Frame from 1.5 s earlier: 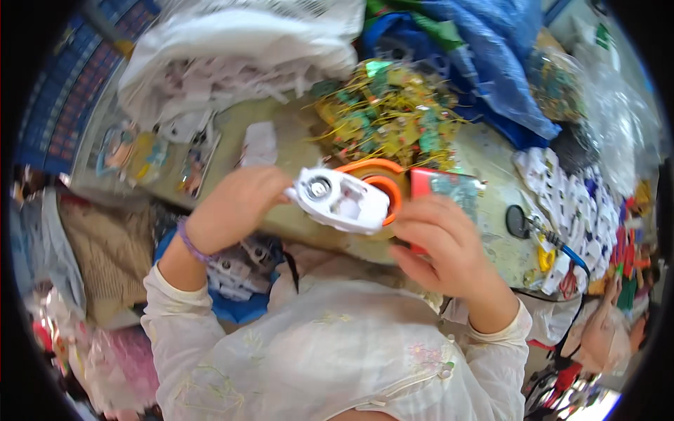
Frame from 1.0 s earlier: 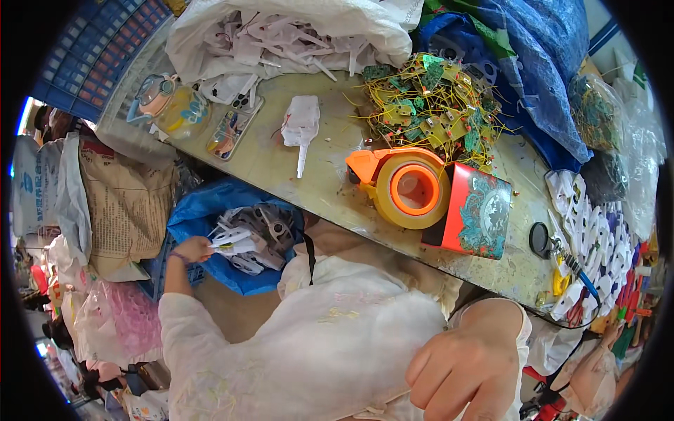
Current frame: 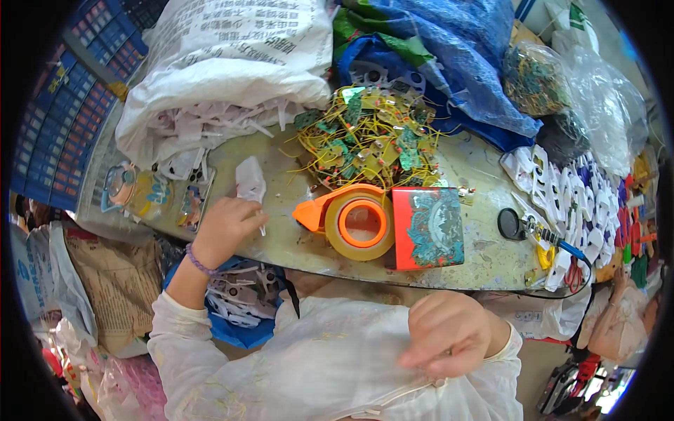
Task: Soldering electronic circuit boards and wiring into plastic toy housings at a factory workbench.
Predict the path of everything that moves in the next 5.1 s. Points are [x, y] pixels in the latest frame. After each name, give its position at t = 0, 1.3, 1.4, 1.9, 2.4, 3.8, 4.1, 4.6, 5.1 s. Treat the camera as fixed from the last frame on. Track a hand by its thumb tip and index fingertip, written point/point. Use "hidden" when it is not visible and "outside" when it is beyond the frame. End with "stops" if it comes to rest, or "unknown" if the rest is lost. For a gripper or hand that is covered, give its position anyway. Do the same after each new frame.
white toy back shell with red wires: [251, 182] [373, 220] [374, 220] [386, 226] [386, 226] [375, 208] stops
small green circuit board with yellow wires: hidden [415, 139] [440, 131] [443, 198] [435, 195] [405, 233] [400, 240] [403, 230] [400, 230]
left hand: [252, 229]/[258, 221] [354, 185]/[353, 157] [359, 191]/[360, 164] [412, 197]/[407, 149] [379, 175]/[373, 147] [372, 232]/[385, 219] [375, 237]/[386, 226] [379, 247]/[388, 234] [377, 254]/[389, 242]
right hand: [427, 369]/[398, 365] [415, 154]/[414, 115] [441, 144]/[441, 105] [462, 201]/[434, 173] [434, 209]/[452, 178] [405, 255]/[415, 217] [404, 262]/[405, 225] [411, 252]/[417, 208] [425, 254]/[432, 240]

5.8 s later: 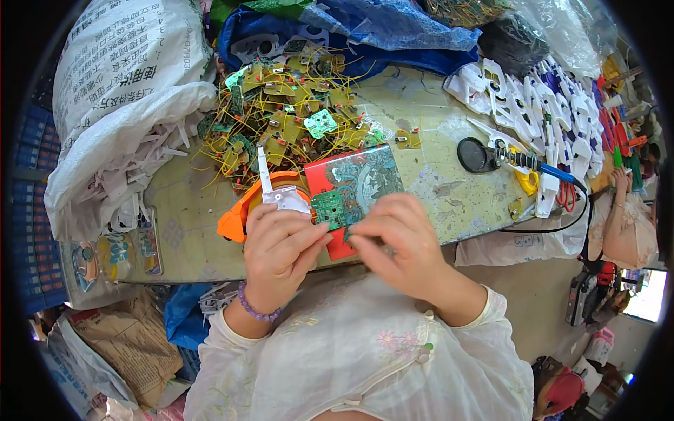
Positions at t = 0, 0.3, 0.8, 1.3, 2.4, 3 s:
blue-handled soldering iron: [543, 167] [543, 167] [542, 167] [600, 236] [447, 261] [439, 263]
right hand: [359, 239]/[360, 231] [493, 205]/[500, 197] [560, 168]/[557, 165] [616, 263]/[606, 262] [506, 294]/[490, 267] [490, 298]/[476, 268]

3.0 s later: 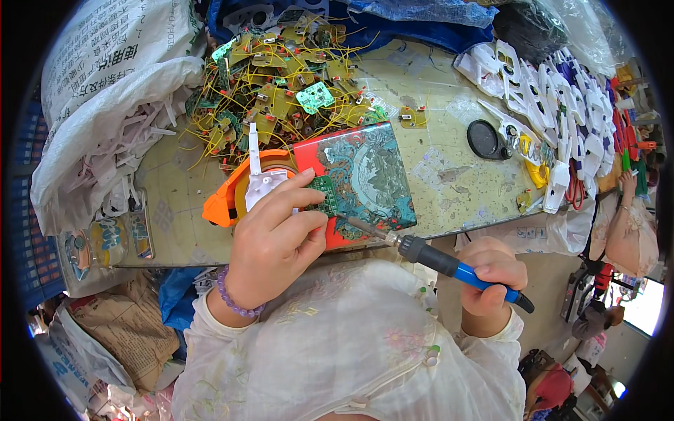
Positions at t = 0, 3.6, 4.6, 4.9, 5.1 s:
blue-handled soldering iron: [440, 262] [448, 264] [461, 256] [456, 259] [453, 257]
right hand: [493, 305]/[481, 269] [500, 308]/[488, 275] [517, 300]/[503, 269] [513, 303]/[500, 269] [510, 301]/[499, 269]

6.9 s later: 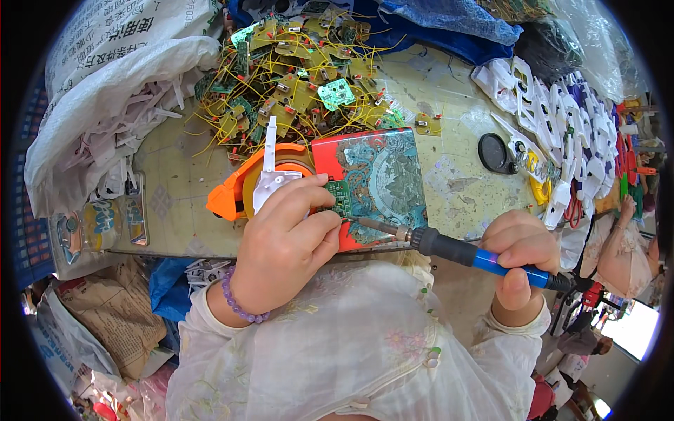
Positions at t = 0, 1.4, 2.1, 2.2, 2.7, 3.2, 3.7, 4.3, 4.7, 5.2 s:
white toy back shell with red wires: [275, 185] [279, 183] [270, 190] [272, 189] [274, 187] [276, 194] [272, 196] [264, 184] [271, 183] [282, 227]
small green circuit board with yellow wires: [338, 198] [332, 196] [336, 197] [338, 195] [343, 200] [343, 209] [342, 210] [341, 198] [321, 206] [295, 217]
blue-handled soldering iron: [458, 250] [569, 190] [565, 171] stops
white toy front shell with speaker: hidden hidden hidden hidden hidden hidden hidden [441, 49] [409, 145] [381, 188]
left hand: [331, 229]/[331, 220] [323, 223]/[324, 219] [330, 226]/[328, 220] [336, 232]/[330, 221] [345, 240]/[335, 221] [347, 245]/[340, 230] [351, 251]/[340, 233] [348, 227]/[349, 185] [346, 229]/[348, 190] [298, 234]/[312, 192]
right hand: [501, 276]/[504, 255] [602, 198]/[595, 199] [458, 119]/[460, 117] [427, 73]/[425, 67] outside outside outside [449, 84]/[431, 54] [452, 154]/[443, 128] [405, 222]/[428, 184]

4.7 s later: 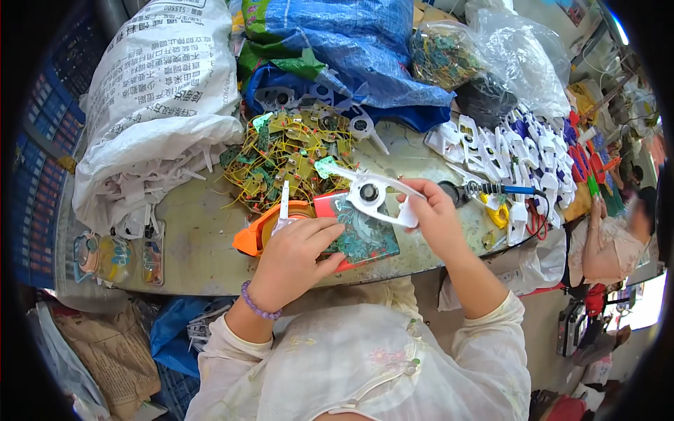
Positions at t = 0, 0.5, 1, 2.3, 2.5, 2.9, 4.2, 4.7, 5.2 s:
white toy back shell with red wires: [285, 225] [296, 251] [292, 260] [300, 238] [302, 225] [298, 218] [294, 204] [297, 206] [306, 204]
small green circuit board with yellow wires: [322, 238] [305, 244] [278, 254] hidden hidden hidden hidden hidden hidden
blue-handled soldering iron: [505, 189] [505, 189] [505, 189] [505, 189] [505, 189] [505, 189] [505, 189] [539, 202] [444, 252]
white toy front shell with speaker: [379, 198] [362, 224] [359, 214] [359, 214] [359, 214] [359, 214] [349, 227] stops
left hand: [340, 257]/[339, 228] [306, 258]/[316, 225] [279, 274]/[269, 242] [333, 236]/[333, 223] [337, 236]/[339, 225] [341, 243]/[342, 233] [335, 237]/[334, 232] [339, 234]/[338, 230] [338, 230]/[336, 227]
right hand: [410, 198]/[401, 181] [381, 245]/[393, 216] [301, 256]/[282, 208] [374, 239]/[373, 227] [357, 239]/[357, 228] [358, 245]/[360, 235] [436, 237]/[445, 226] [562, 203]/[553, 210] [483, 289]/[473, 267]

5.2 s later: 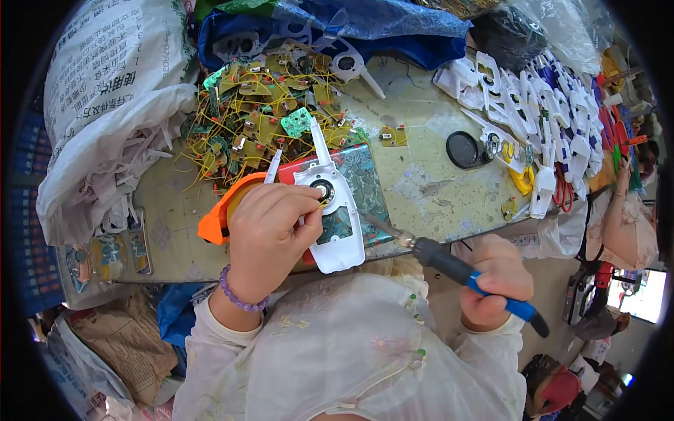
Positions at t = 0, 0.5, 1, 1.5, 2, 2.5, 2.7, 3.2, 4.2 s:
blue-handled soldering iron: [451, 266] [430, 260] [420, 256] [411, 259] [403, 262] [409, 264] [416, 262] [435, 192] [428, 209]
right hand: [495, 318]/[489, 279] [456, 304]/[454, 274] [447, 307]/[442, 272] [427, 304]/[434, 278] [422, 303]/[426, 288] [421, 301]/[423, 289] [422, 296]/[424, 282] [429, 266]/[448, 220] [447, 275]/[444, 235]

